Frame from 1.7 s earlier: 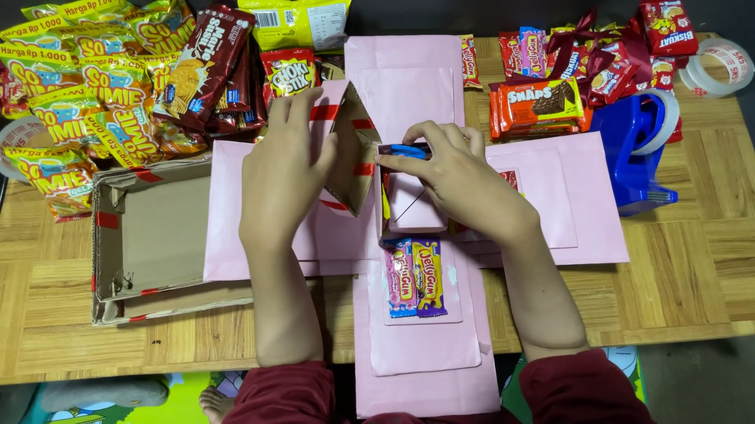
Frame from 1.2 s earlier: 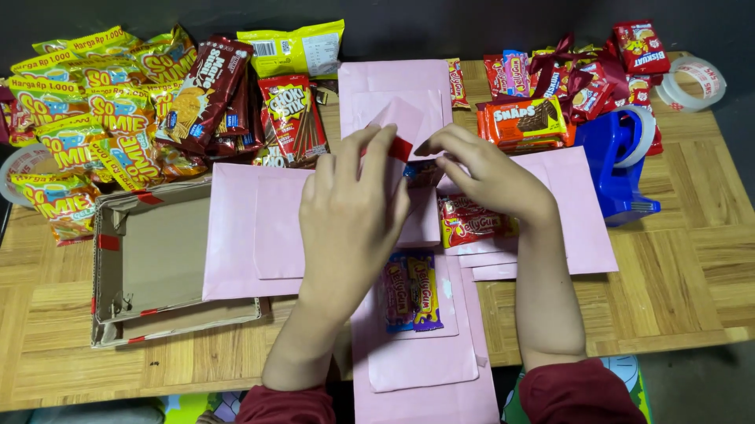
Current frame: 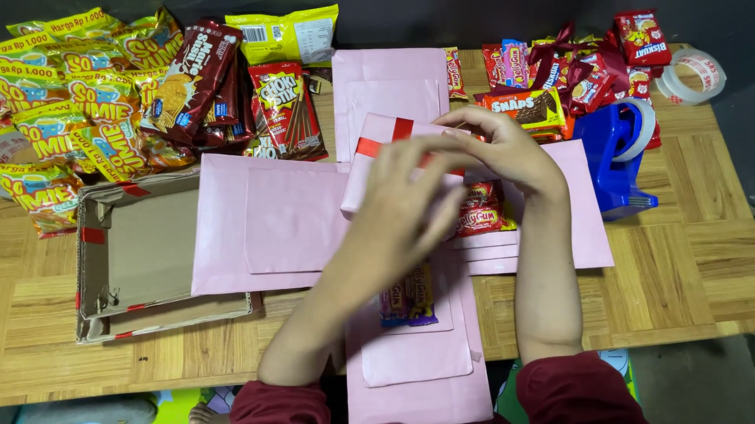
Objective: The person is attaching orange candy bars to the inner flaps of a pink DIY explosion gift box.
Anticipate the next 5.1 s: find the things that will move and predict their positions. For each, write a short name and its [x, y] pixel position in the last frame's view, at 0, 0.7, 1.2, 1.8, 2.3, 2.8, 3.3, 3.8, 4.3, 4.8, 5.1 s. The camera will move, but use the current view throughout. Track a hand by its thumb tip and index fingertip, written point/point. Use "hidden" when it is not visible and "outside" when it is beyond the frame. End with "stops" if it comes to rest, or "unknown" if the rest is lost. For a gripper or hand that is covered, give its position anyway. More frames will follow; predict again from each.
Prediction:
pink box lid with red ribbon: [401, 167] [415, 191] [413, 198] [415, 198] [407, 204] [406, 205] [409, 198] stops
pink box flap with pink and yellow JellyGum packs: [410, 292] [410, 292] [410, 292] [407, 290] [407, 289] [404, 276] [411, 275] [414, 258] [415, 250] hidden hidden
left hand: [459, 192]/[473, 165] [377, 197]/[347, 154] [383, 216]/[347, 154] [364, 189]/[337, 146] [357, 204]/[342, 158] [373, 304]/[354, 228] [382, 307]/[354, 220] [384, 275]/[349, 201] [380, 253]/[359, 191] [372, 250]/[392, 214] [376, 250]/[389, 218]
right hand: [448, 139]/[435, 128] [434, 144]/[426, 133] [431, 150]/[425, 142] [378, 378]/[380, 345] [388, 324]/[391, 316] [390, 294]/[398, 281] [445, 250]/[415, 200] [465, 244]/[427, 197] [467, 247]/[433, 201] [458, 248]/[418, 200] [456, 250]/[420, 204]

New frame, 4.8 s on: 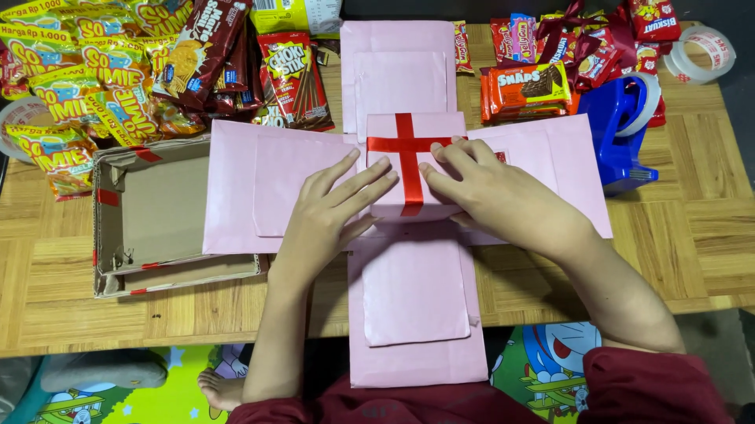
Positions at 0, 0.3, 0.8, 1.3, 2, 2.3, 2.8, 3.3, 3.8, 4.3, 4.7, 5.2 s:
pink box flap with red JellyGum packs: [499, 161] [499, 161] [499, 161] [504, 168] [500, 148] [493, 147] hidden hidden hidden hidden hidden hidden
left hand: [378, 214]/[398, 175] [381, 214]/[395, 179] [443, 163]/[442, 141] [482, 175]/[476, 143] [478, 228]/[478, 120] [465, 222]/[461, 112] [465, 217]/[463, 116] [466, 217]/[465, 118] [468, 216]/[468, 123] [412, 222]/[393, 108] [401, 229]/[385, 121] [415, 206]/[398, 117]
right hand: [461, 215]/[424, 165] [459, 215]/[425, 168] [517, 117]/[514, 125] [503, 132]/[510, 143] [501, 125]/[495, 117] [502, 125]/[492, 122] [501, 127]/[489, 110] [482, 128]/[485, 99] [470, 142]/[471, 108] [466, 205]/[458, 114] [463, 211]/[455, 115] [455, 179]/[451, 122]

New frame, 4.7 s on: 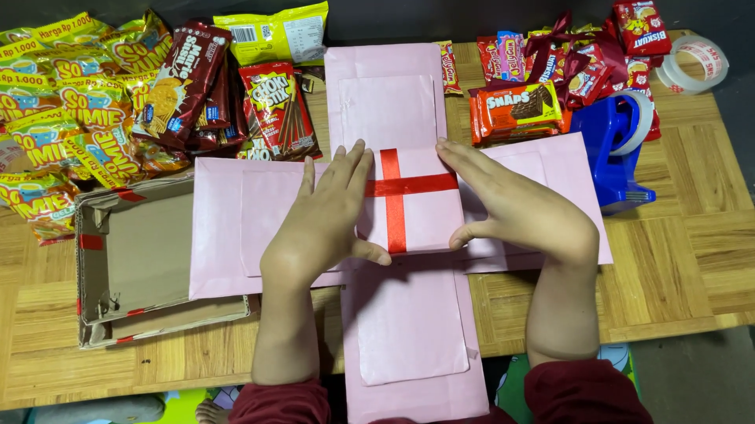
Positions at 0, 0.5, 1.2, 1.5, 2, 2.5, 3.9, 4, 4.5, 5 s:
left hand: [387, 269]/[366, 156] [399, 247]/[378, 154] [397, 148]/[398, 130] [394, 149]/[398, 132] [432, 191]/[419, 145] [462, 253]/[444, 161] [486, 228]/[484, 177] [487, 228]/[485, 182] [507, 271]/[540, 260] [507, 245]/[517, 223]
right hand: [449, 250]/[437, 150] [440, 218]/[433, 157] [415, 178]/[403, 137] [412, 174]/[405, 135] [471, 160]/[459, 140] [460, 249]/[444, 153] [531, 142]/[534, 103] [529, 133]/[530, 96] [521, 141]/[526, 88] [526, 136]/[529, 86]

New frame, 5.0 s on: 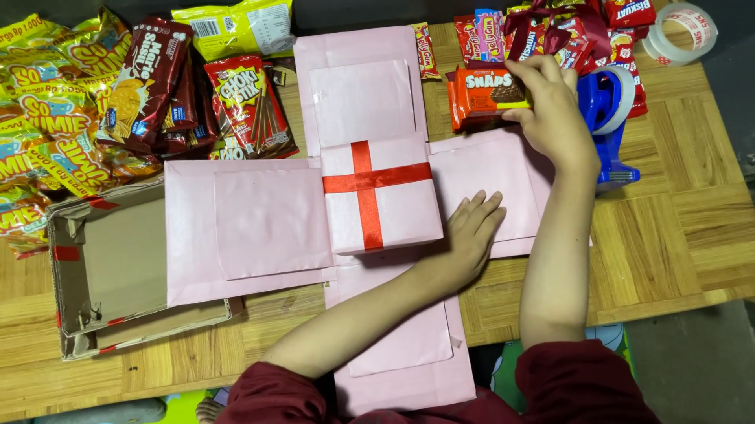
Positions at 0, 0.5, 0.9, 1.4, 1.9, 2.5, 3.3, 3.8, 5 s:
orange Snaps candy bar: [498, 91] [473, 159] [471, 164] [468, 167] [468, 167] [468, 166] [467, 165] [464, 169] [464, 173]
orange Snaps candy bar: hidden [493, 97] [493, 97] [490, 99] [491, 93] [484, 169] [481, 216] stops
left hand: [492, 230]/[501, 208] [502, 234]/[507, 215] [502, 236]/[513, 220] [500, 240]/[497, 202] [501, 243]/[496, 203] [510, 262]/[522, 241] [501, 242]/[513, 207] [504, 263]/[517, 221] [507, 265]/[509, 219]
right hand: [508, 116]/[508, 63] [494, 176]/[477, 143] [488, 167]/[477, 147] [495, 128]/[487, 81] [503, 118]/[483, 69] [502, 205]/[484, 150] [479, 180]/[466, 164] [448, 171]/[436, 159] [616, 165]/[625, 151]

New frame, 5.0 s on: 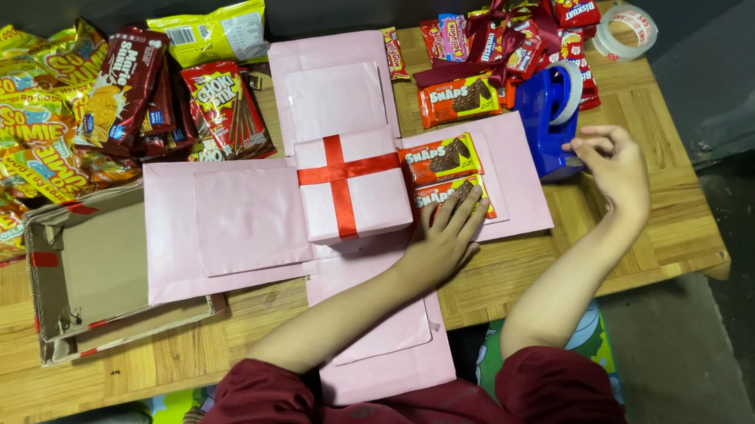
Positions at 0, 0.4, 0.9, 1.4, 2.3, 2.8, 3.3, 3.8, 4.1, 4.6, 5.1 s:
right hand: [577, 144]/[584, 131] [584, 135]/[607, 127] [569, 171]/[585, 162] [591, 129]/[593, 118] [450, 172]/[450, 130] [450, 174]/[448, 143] [439, 160]/[438, 151] [440, 160]/[443, 127] [443, 159]/[447, 124] [453, 148]/[456, 119] [589, 127]/[589, 110]

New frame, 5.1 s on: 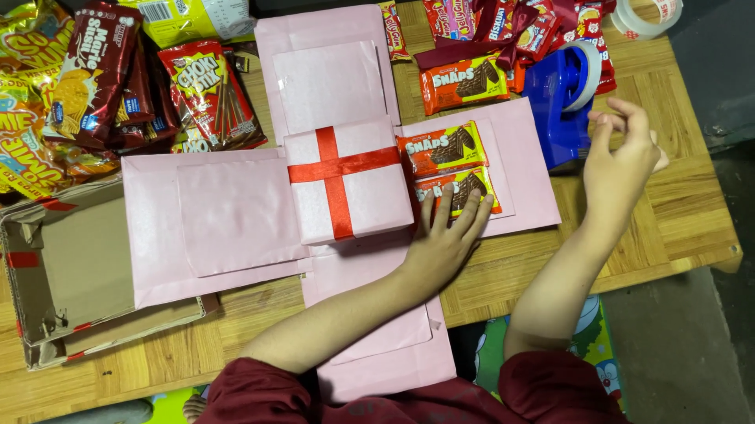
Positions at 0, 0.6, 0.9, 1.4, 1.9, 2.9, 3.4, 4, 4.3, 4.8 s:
left hand: [479, 235]/[485, 197] [467, 233]/[486, 200] [470, 234]/[487, 200] [471, 235]/[488, 201] [478, 237]/[487, 200] [484, 243]/[497, 208] stops
right hand: [606, 120]/[607, 101] [587, 133]/[615, 113] [590, 163]/[627, 138] [586, 168]/[604, 149] [618, 115]/[660, 81] [464, 127]/[463, 130] [451, 133]/[460, 85] [453, 132]/[458, 92] [451, 133]/[456, 94] [447, 134]/[452, 98]

